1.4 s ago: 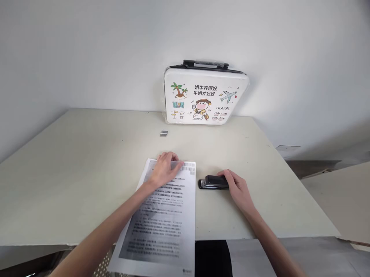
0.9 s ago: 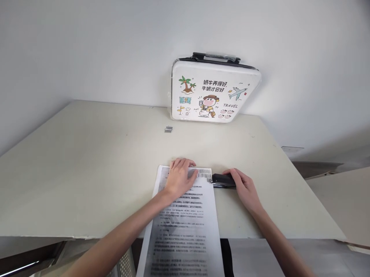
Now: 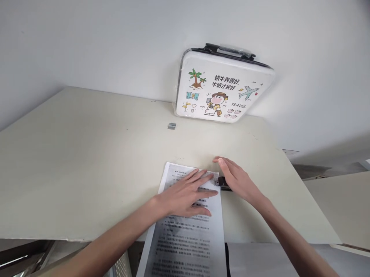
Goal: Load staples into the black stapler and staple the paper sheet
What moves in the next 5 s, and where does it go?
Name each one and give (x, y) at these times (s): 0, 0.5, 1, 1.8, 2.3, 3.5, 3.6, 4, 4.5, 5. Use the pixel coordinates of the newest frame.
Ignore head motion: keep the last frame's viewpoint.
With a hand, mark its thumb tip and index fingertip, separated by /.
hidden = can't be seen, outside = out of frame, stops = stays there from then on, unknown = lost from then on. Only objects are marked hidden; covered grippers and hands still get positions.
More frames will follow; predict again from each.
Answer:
black stapler: (224, 184) (224, 183) (224, 183) (222, 183) (219, 182) (224, 180) (228, 180) (245, 192) (266, 186) (275, 183)
printed paper sheet: (187, 218) (187, 219) (189, 219) (189, 219) (190, 219) (188, 213) (184, 210) (182, 206) (218, 182) (264, 164)
left hand: (212, 217)/(218, 194) (210, 211)/(218, 194) (210, 209)/(216, 195) (211, 208)/(216, 195) (211, 207)/(216, 195) (204, 200)/(213, 189) (200, 196)/(209, 187) (164, 216)/(176, 195) (205, 186)/(208, 166) (252, 161)/(249, 149)
right hand: (221, 161)/(212, 164) (222, 161)/(213, 164) (221, 160)/(213, 164) (219, 161)/(211, 164) (218, 163)/(211, 165) (227, 165)/(218, 168) (226, 175)/(221, 175) (246, 197)/(245, 189) (267, 192)/(268, 187) (277, 191)/(281, 186)

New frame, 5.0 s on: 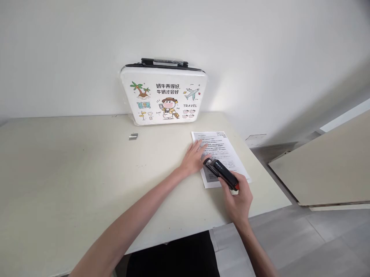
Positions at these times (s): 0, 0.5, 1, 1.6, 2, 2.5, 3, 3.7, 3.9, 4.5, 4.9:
black stapler: (221, 173) (189, 166) (160, 162) (159, 162) (160, 163) (155, 165) (152, 170) (162, 160) (165, 159) stops
strip of staples: hidden hidden hidden hidden hidden hidden hidden hidden hidden (120, 175) (124, 166)
left hand: (209, 157)/(207, 147) (151, 158)/(156, 157) (134, 153)/(139, 156) (127, 152)/(132, 152) (124, 151)/(129, 152) (129, 154)/(141, 155) (130, 157)/(143, 155) (145, 164)/(147, 154) (145, 165)/(148, 156) (130, 160)/(133, 157) (125, 164)/(129, 150)
right hand: (223, 179)/(227, 174) (190, 170)/(192, 166) (161, 165)/(163, 160) (172, 155)/(168, 156) (164, 164)/(165, 160) (169, 167)/(158, 165) (159, 172)/(152, 176) (171, 166)/(166, 162) (168, 164)/(169, 159) (163, 162)/(170, 158) (164, 160)/(171, 157)

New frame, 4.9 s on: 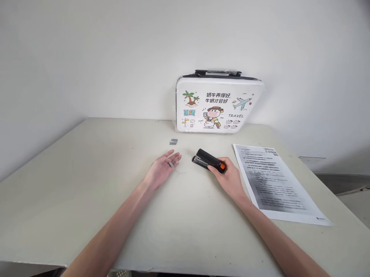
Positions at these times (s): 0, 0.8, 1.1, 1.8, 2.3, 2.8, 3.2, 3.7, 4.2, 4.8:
black stapler: (209, 162) (208, 161) (205, 163) (206, 162) (206, 162) (199, 160) (166, 146) (162, 143) (165, 142) (164, 142)
strip of staples: (171, 164) (175, 153) (183, 156) (209, 190) (301, 167) (306, 175) (312, 177) stops
left hand: (171, 162)/(173, 150) (176, 154)/(179, 148) (186, 158)/(189, 157) (209, 191)/(211, 177) (198, 165)/(191, 154) (194, 164)/(188, 148) (164, 151)/(155, 140) (158, 149)/(149, 139) (168, 150)/(159, 140) (188, 167)/(180, 170)
right hand: (210, 165)/(215, 163) (210, 165)/(214, 163) (207, 168)/(210, 162) (213, 195)/(207, 191) (307, 176)/(299, 169) (315, 179)/(313, 176) (316, 180)/(312, 176) (260, 210)/(250, 202) (251, 214)/(244, 216) (254, 211)/(252, 219)

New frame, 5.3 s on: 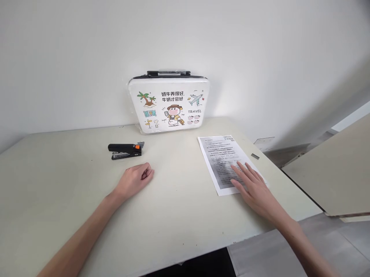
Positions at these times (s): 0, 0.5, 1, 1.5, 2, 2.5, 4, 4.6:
black stapler: (125, 151) (125, 151) (125, 151) (125, 151) (125, 151) (125, 151) (125, 152) (179, 170)
printed paper sheet: (228, 162) (204, 180) (161, 209) (135, 216) (128, 211) (122, 217) stops
left hand: (152, 171)/(145, 177) (153, 170)/(147, 174) (150, 177)/(146, 163) (129, 182)/(127, 167) (112, 176)/(108, 168) (109, 175)/(102, 168) (123, 153)/(119, 148) (174, 173)/(171, 167)
right hand: (234, 182)/(232, 166) (215, 208)/(209, 188) (181, 239)/(172, 219) (228, 194)/(222, 197) (228, 197)/(222, 203) stops

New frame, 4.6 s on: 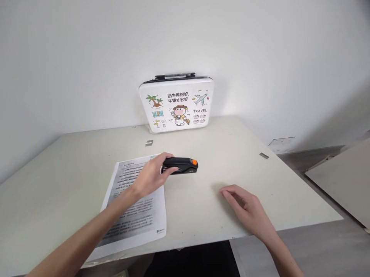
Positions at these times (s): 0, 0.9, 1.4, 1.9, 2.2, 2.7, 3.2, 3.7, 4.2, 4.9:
black stapler: (180, 165) (207, 182) stops
strip of staples: (149, 145) (149, 145) (149, 145) (149, 145) (149, 145) (149, 148) (165, 160) (175, 184) (180, 184) (182, 185)
left hand: (175, 167)/(173, 161) (200, 191)/(198, 179) (198, 190)/(194, 187) (181, 190)/(179, 187) (159, 157)/(159, 154) (149, 148)/(148, 150) (162, 159)/(163, 161) (174, 185)/(178, 183) (179, 185)/(181, 184) (182, 187)/(184, 186)
right hand: (225, 193)/(221, 196) (209, 162)/(206, 170) (214, 161)/(208, 168) (212, 168)/(208, 182) stops

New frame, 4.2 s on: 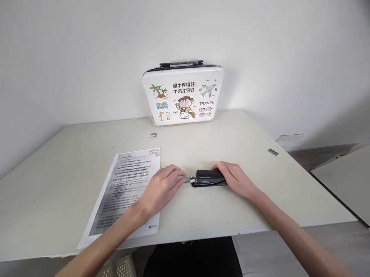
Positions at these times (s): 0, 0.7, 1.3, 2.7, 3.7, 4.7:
printed paper sheet: (128, 192) (128, 192) (128, 192) (128, 192) (132, 202) (162, 222)
left hand: (183, 179)/(185, 178) (186, 181)/(188, 180) (187, 182)/(188, 181) (199, 188)/(196, 184) (146, 154)/(141, 157) (172, 171)/(170, 174)
right hand: (218, 163)/(211, 176) (218, 162)/(211, 176) (218, 163)/(211, 176) (214, 167)/(210, 175) (206, 188)/(206, 182) (206, 182)/(207, 176)

